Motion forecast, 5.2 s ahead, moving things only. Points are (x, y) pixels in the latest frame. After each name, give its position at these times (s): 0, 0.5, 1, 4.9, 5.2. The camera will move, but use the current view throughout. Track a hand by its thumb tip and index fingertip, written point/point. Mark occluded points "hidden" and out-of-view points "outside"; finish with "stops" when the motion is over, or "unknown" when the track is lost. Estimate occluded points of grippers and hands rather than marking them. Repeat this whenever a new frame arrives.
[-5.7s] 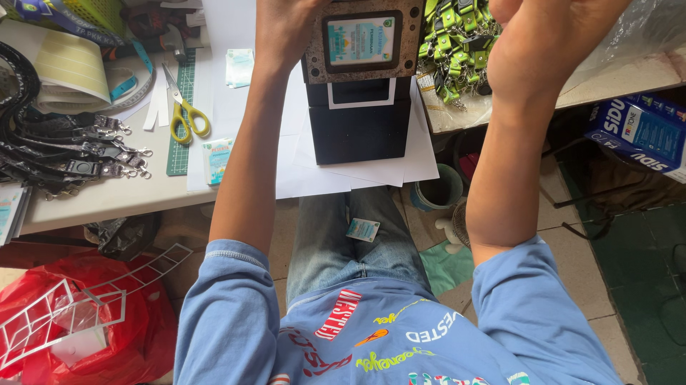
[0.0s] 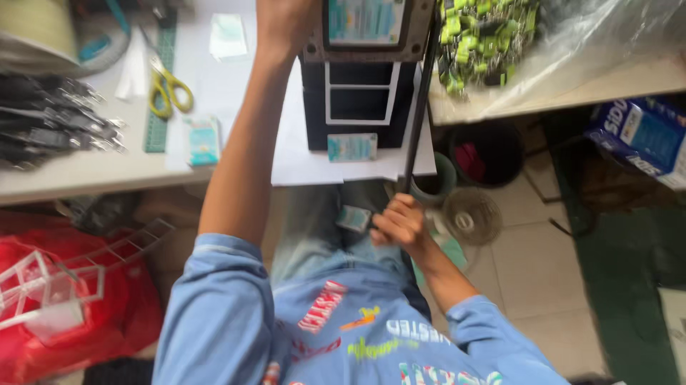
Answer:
black cutter lever: (421, 107) (469, 63) outside stops
white card sheet strip: hidden (358, 55) (358, 57) (360, 74) (363, 80)
right hand: (373, 232)/(380, 227) outside (385, 56)/(399, 45) (396, 82)/(392, 80) (392, 101)/(386, 104)

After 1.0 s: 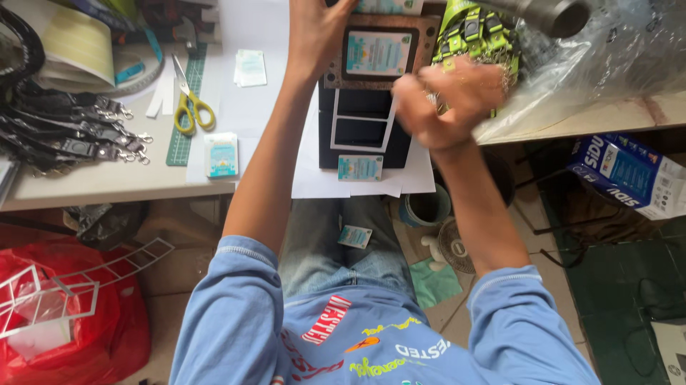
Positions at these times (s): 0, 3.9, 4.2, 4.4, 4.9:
white card sheet strip: (367, 91) (367, 105) stops
right hand: (394, 88)/(407, 79) (398, 113)/(395, 112) (394, 130)/(389, 133) stops

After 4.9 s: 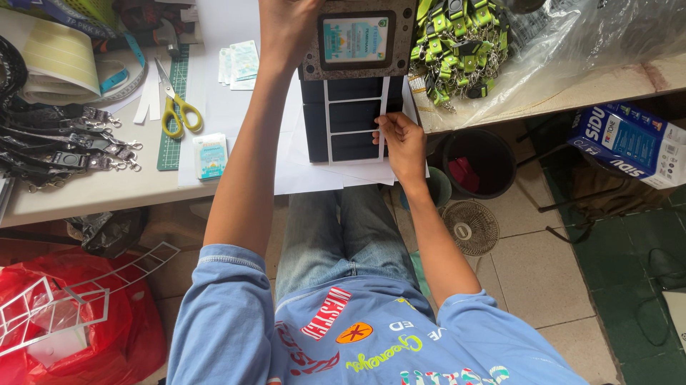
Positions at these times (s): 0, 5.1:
right hand: (381, 119)/(377, 122) (385, 94)/(385, 95)

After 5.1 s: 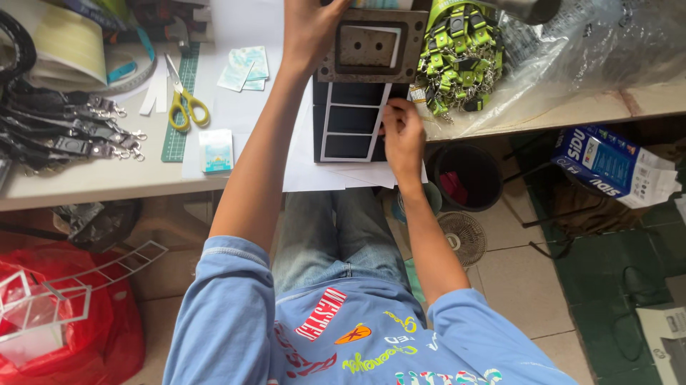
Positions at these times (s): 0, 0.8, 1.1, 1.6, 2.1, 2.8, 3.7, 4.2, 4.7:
black cutter lever: (531, 9) (531, 9) (531, 9) (531, 9) (531, 9) (531, 9) (438, 101) (409, 130) (437, 92)
white card sheet strip: (356, 98) (358, 115) (356, 116) (358, 116) (357, 116) (357, 116) (357, 114) (360, 119) (357, 125)
left hand: outside (354, 50)/outside (357, 52)/outside (357, 53)/(305, 2) (357, 53)/(306, 2) (356, 55)/(305, 2) (357, 51)/(309, 4) (355, 54)/(315, 15) (355, 54)/(307, 5)
right hand: (390, 105)/(389, 107) (382, 132)/(379, 137) (381, 133)/(377, 138) unknown

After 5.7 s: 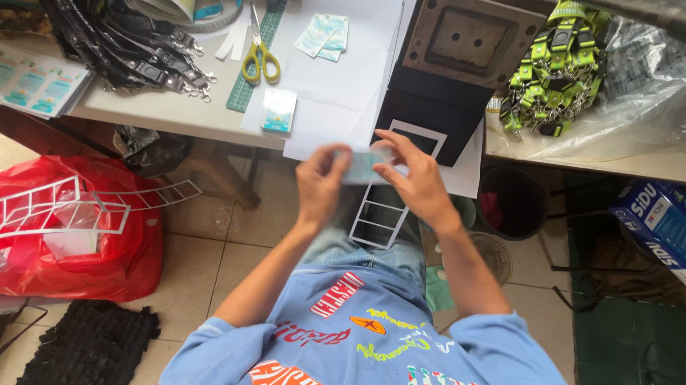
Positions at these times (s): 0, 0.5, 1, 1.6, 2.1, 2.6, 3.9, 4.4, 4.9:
white card sheet strip: (394, 187) (394, 187) (381, 194) (111, 225) outside (116, 184) stops
printed card sheet strip: hidden hidden hidden hidden hidden hidden (428, 63) outside (470, 2)
teal and white ID card: (363, 167) (326, 29) (326, 29) (326, 29) (326, 29) (326, 29) hidden hidden hidden
left hand: (344, 153)/(346, 149) (274, 32)/(269, 14) (346, 216)/(354, 216) (114, 248)/(135, 241) outside (53, 101)/(60, 101) (382, 65)/(388, 46) outside outside
right hand: (378, 166)/(380, 137) (413, 212)/(416, 212) (371, 251)/(364, 253) (329, 245)/(321, 236) (325, 265)/(318, 255) (326, 263)/(319, 253) (475, 86)/(480, 53) (482, 121)/(484, 104) (446, 123)/(461, 102)

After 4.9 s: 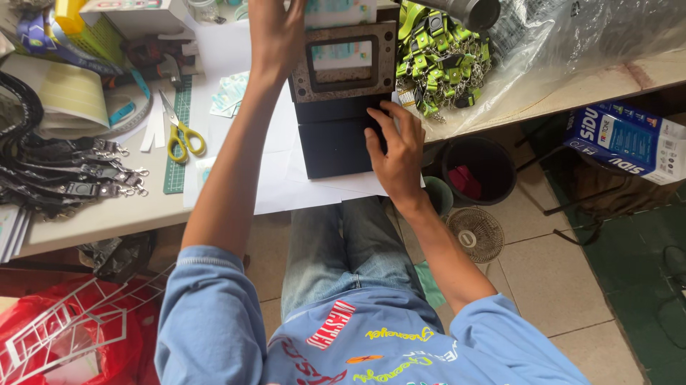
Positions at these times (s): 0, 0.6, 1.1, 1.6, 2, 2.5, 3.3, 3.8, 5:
black cutter lever: (469, 11) (469, 11) (469, 11) (469, 11) (469, 11) (469, 11) (421, 104) (405, 134) (473, 9)
printed card sheet strip: (341, 21) (344, 37) (345, 40) (342, 41) (342, 42) (342, 43) (344, 47) (345, 49) (344, 18)
left hand: outside (313, 6)/(315, 14) (315, 10)/(319, 19) (313, 13)/(318, 15) stops
right hand: (367, 131)/(371, 109) (340, 117)/(357, 80) (345, 113)/(358, 80) (348, 111)/(357, 81) (352, 113)/(356, 82) (355, 113)/(357, 83) unknown

